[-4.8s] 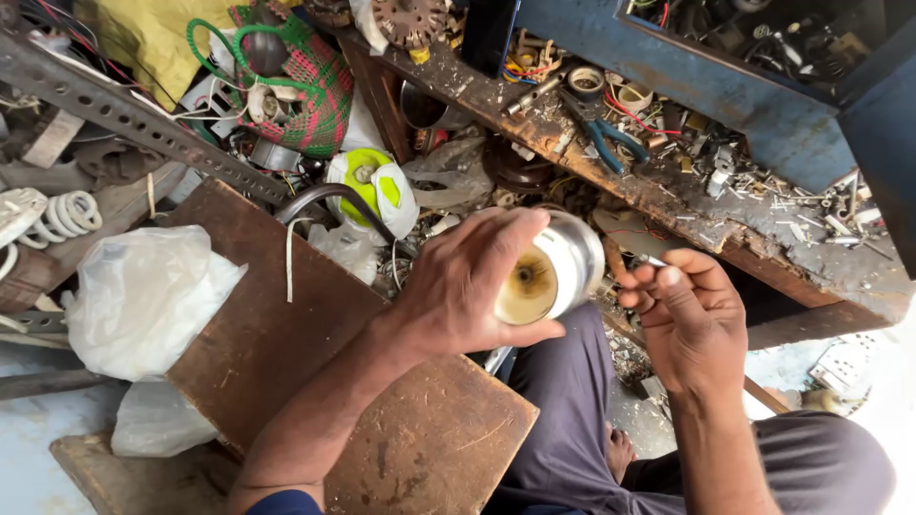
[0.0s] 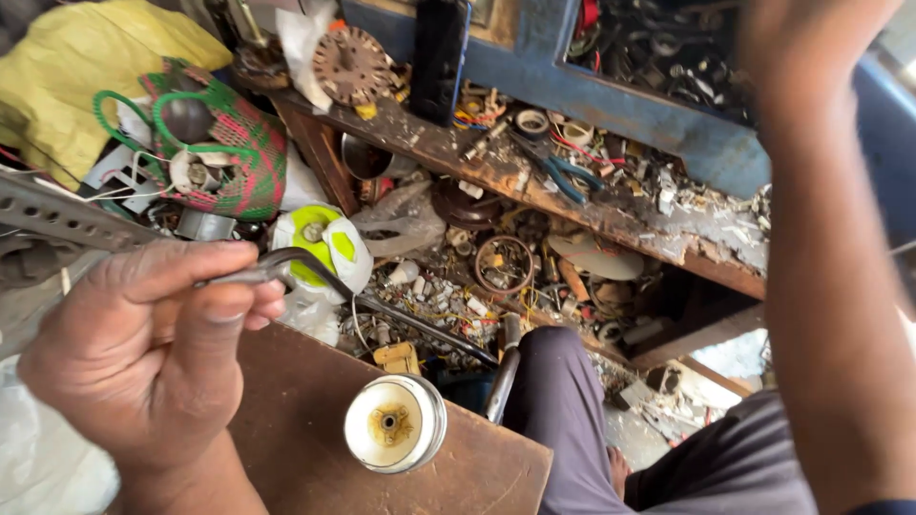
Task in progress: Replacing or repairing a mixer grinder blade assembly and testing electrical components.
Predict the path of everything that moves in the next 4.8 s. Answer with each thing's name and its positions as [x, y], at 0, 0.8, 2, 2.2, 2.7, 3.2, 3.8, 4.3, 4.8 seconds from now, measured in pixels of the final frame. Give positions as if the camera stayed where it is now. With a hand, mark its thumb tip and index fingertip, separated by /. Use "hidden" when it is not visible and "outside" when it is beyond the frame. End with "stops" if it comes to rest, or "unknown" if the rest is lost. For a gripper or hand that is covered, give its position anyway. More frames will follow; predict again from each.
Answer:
short steel blade shaft: [240, 276] [371, 269] [469, 301] [469, 312] [486, 291] [475, 296] [463, 302] [453, 296] hidden
serrated steel mixer blade: hidden [683, 203] [505, 286] [505, 282] [502, 286] [480, 288] [478, 299] [468, 289] [410, 305]
left hand: [234, 276]/[223, 264] [377, 271]/[363, 244] [466, 314]/[453, 296] [467, 323]/[454, 300] [488, 299]/[479, 281] [474, 298]/[470, 280] [470, 303]/[460, 250] [467, 304]/[470, 280] [404, 312]/[407, 283]

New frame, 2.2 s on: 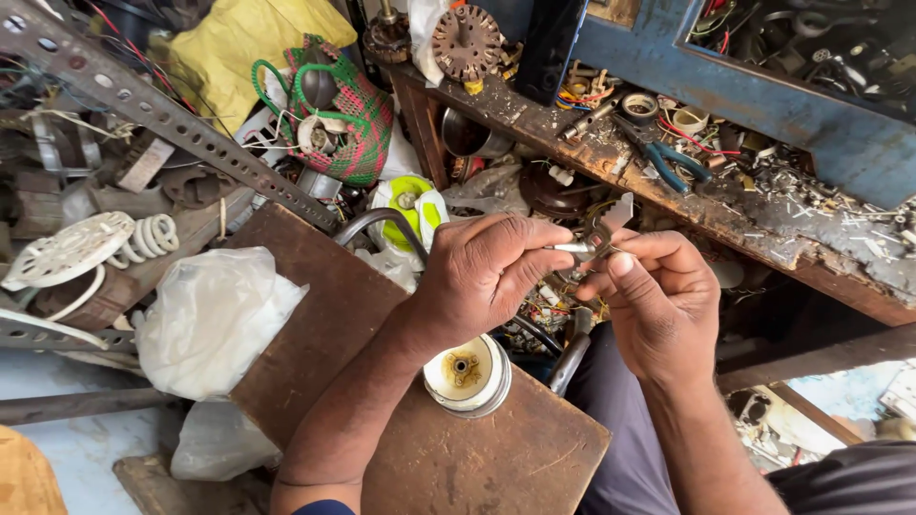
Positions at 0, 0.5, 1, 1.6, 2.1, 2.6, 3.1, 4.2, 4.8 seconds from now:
short steel blade shaft: [571, 248] [591, 230] [578, 236] [563, 241] [554, 234] hidden hidden [563, 247] [566, 244]
serrated steel mixer blade: [604, 233] [605, 231] [585, 227] [578, 240] [568, 232] [517, 230] [543, 251] [595, 250] [600, 248]
left hand: [567, 258]/[559, 232] [591, 239]/[586, 219] [574, 239]/[575, 220] [569, 244]/[569, 189] [565, 246]/[575, 219] [509, 236]/[518, 208] [538, 268]/[549, 248] [577, 264]/[580, 231] [583, 261]/[560, 235]
right hand: [627, 263]/[625, 249] [613, 264]/[624, 249] [613, 261]/[604, 241] [595, 246]/[602, 219] [610, 223]/[602, 189] [736, 165]/[735, 160] [646, 213]/[665, 204] [623, 245]/[654, 213] [617, 249]/[620, 238]

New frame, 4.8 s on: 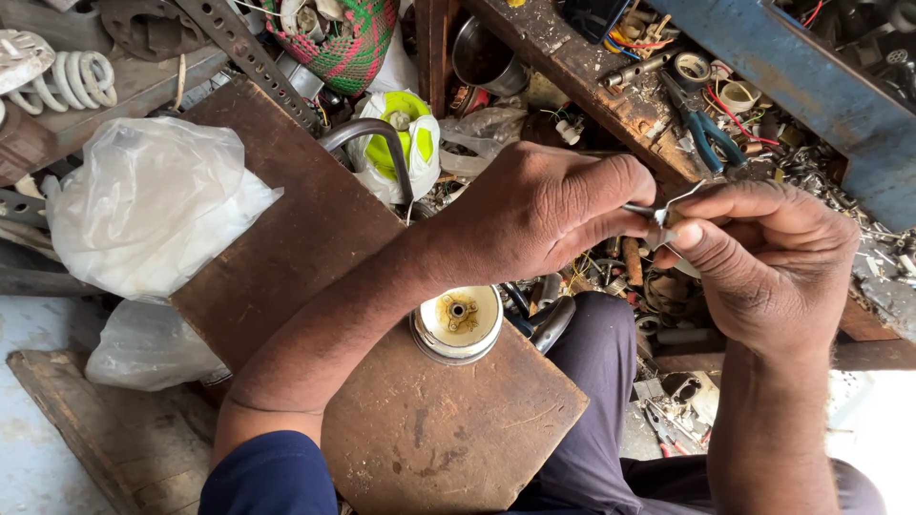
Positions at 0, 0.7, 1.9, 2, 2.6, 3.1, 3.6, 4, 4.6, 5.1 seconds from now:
short steel blade shaft: [638, 210] hidden hidden hidden hidden [626, 195] [649, 198] [623, 187] [609, 161] [597, 136]
serrated steel mixer blade: [670, 223] [668, 218] [671, 208] [676, 209] [672, 206] [655, 207] [676, 199] [651, 183] [637, 201] [610, 134]
small brass cap nut: hidden hidden hidden hidden [665, 213] [661, 209] [658, 205] [655, 203] [640, 204] [618, 144]
left hand: [651, 234]/[636, 198] [650, 214]/[602, 204] [652, 203]/[628, 197] [650, 200]/[631, 200] [647, 201]/[616, 205] [647, 201]/[625, 188] [655, 209]/[653, 178] [636, 196]/[629, 185] [629, 195]/[612, 190] [595, 134]/[588, 139]
right hand: [683, 228]/[688, 216] [669, 217]/[685, 211] [676, 213]/[691, 198] [684, 213]/[696, 204] [671, 222]/[686, 207] [660, 215]/[673, 213] [676, 208]/[685, 192] [657, 201]/[677, 192] [635, 207]/[661, 210] [852, 170]/[834, 143]

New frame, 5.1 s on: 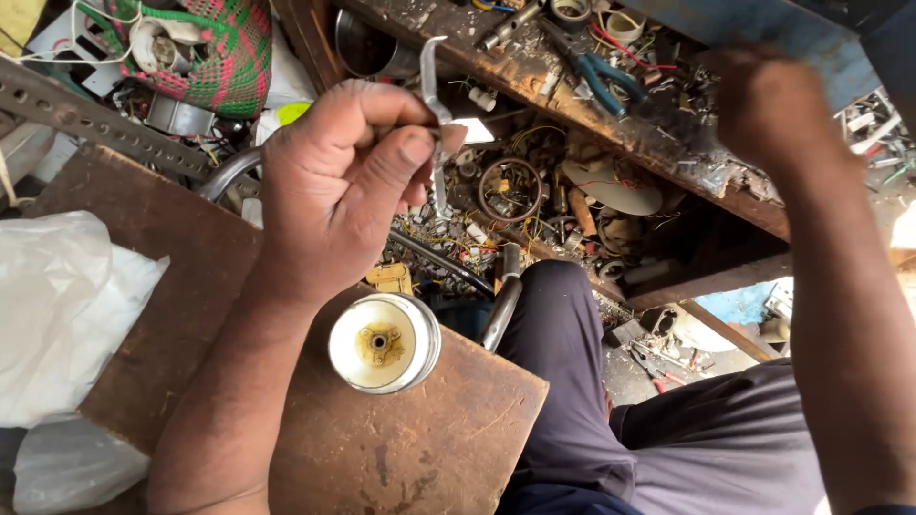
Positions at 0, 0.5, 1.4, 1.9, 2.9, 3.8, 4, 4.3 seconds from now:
short steel blade shaft: [428, 134] [408, 119] hidden hidden hidden hidden hidden hidden
serrated steel mixer blade: [441, 129] [422, 109] [419, 98] [406, 73] [358, 41] [373, 47] [366, 42] [354, 36]
small brass cap nut: [452, 137] [434, 122] [429, 114] [410, 80] [360, 37] [375, 44] [368, 39] [356, 33]
left hand: [421, 135]/[423, 138] [400, 123]/[401, 115] [402, 109]/[399, 108] [386, 76]/[381, 79] [332, 60]/[346, 86] [347, 65]/[361, 87] [336, 61]/[352, 85] [324, 57]/[345, 85]
right hand: [724, 84]/[702, 61] [776, 94]/[757, 90] [757, 143]/[758, 119] [818, 140]/[798, 131] [882, 175]/[871, 159] [833, 161]/[840, 165] [866, 155]/[860, 169] [901, 141]/[891, 137]

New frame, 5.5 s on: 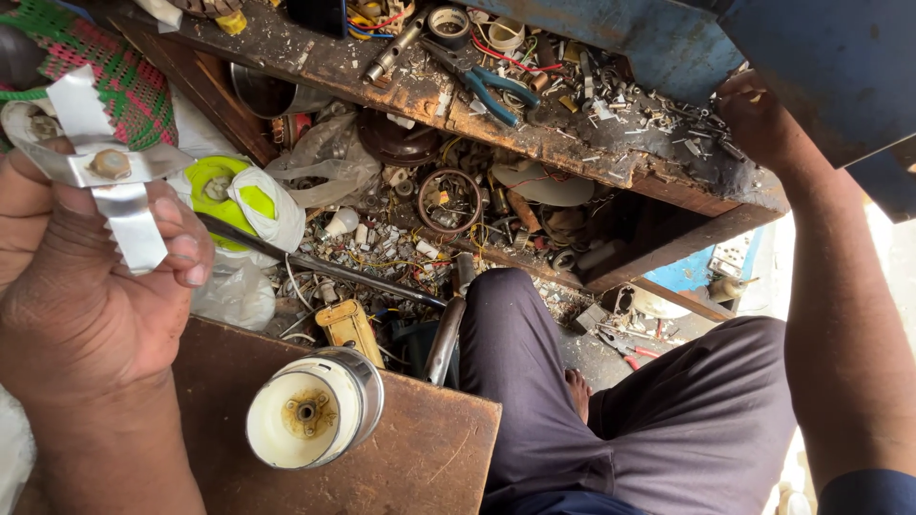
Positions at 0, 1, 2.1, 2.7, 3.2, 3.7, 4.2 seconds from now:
short steel blade shaft: hidden hidden hidden hidden [418, 381] [424, 355] [419, 356]
serrated steel mixer blade: [109, 169] [9, 171] [443, 390] [435, 380] [456, 367] [449, 343] [441, 345]
small brass cap nut: [110, 164] [14, 164] hidden hidden hidden hidden hidden
left hand: [76, 206]/[117, 216] outside/[22, 214] [402, 423]/[400, 396] [422, 401]/[382, 386] [429, 401]/[397, 367] [427, 368]/[406, 344] [417, 370]/[404, 347]
right hand: [733, 97]/[723, 105] [646, 96]/[628, 61] [461, 388]/[466, 356] [458, 377]/[455, 365] [455, 357]/[468, 352] [454, 353]/[465, 320] [444, 356]/[468, 324]

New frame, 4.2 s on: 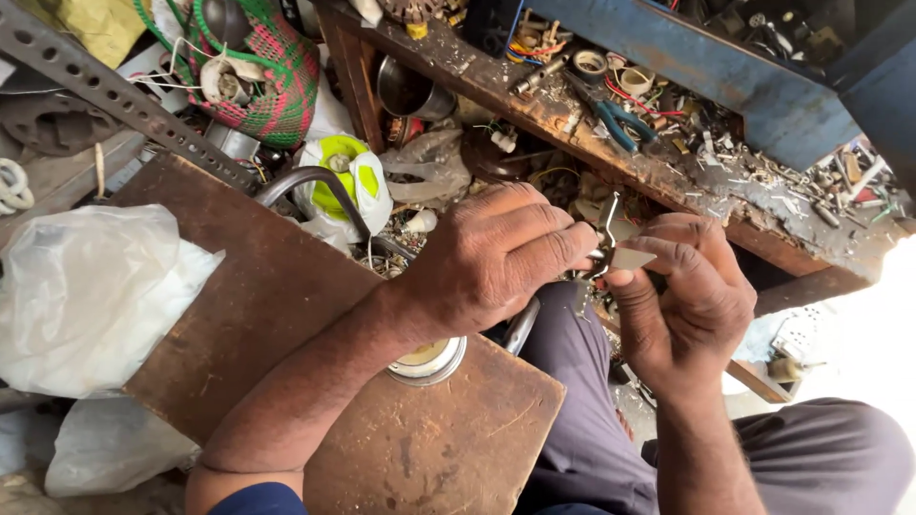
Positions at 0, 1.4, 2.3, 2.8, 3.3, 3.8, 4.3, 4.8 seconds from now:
short steel blade shaft: [595, 255] hidden [554, 228] [555, 232] [567, 234] [578, 237] [589, 244] [601, 251]
serrated steel mixer blade: [608, 256] [591, 243] [585, 237] [584, 232] [575, 232] [595, 232] [598, 236] [617, 261]
small brass cap nut: hidden hidden hidden [589, 237] [593, 240] [614, 242] hidden hidden
left hand: [583, 270]/[592, 240] [580, 242]/[571, 229] [564, 242]/[552, 219] [565, 249]/[563, 226] [567, 244]/[562, 229] [575, 244]/[584, 231] [579, 244]/[588, 229] [595, 273]/[605, 231]
right hand: [606, 267]/[624, 254] [601, 245]/[605, 245] [590, 237]/[589, 231] [588, 243]/[589, 231] [595, 246]/[595, 234] [615, 252]/[619, 232] [667, 263]/[662, 248] [617, 262]/[622, 256]

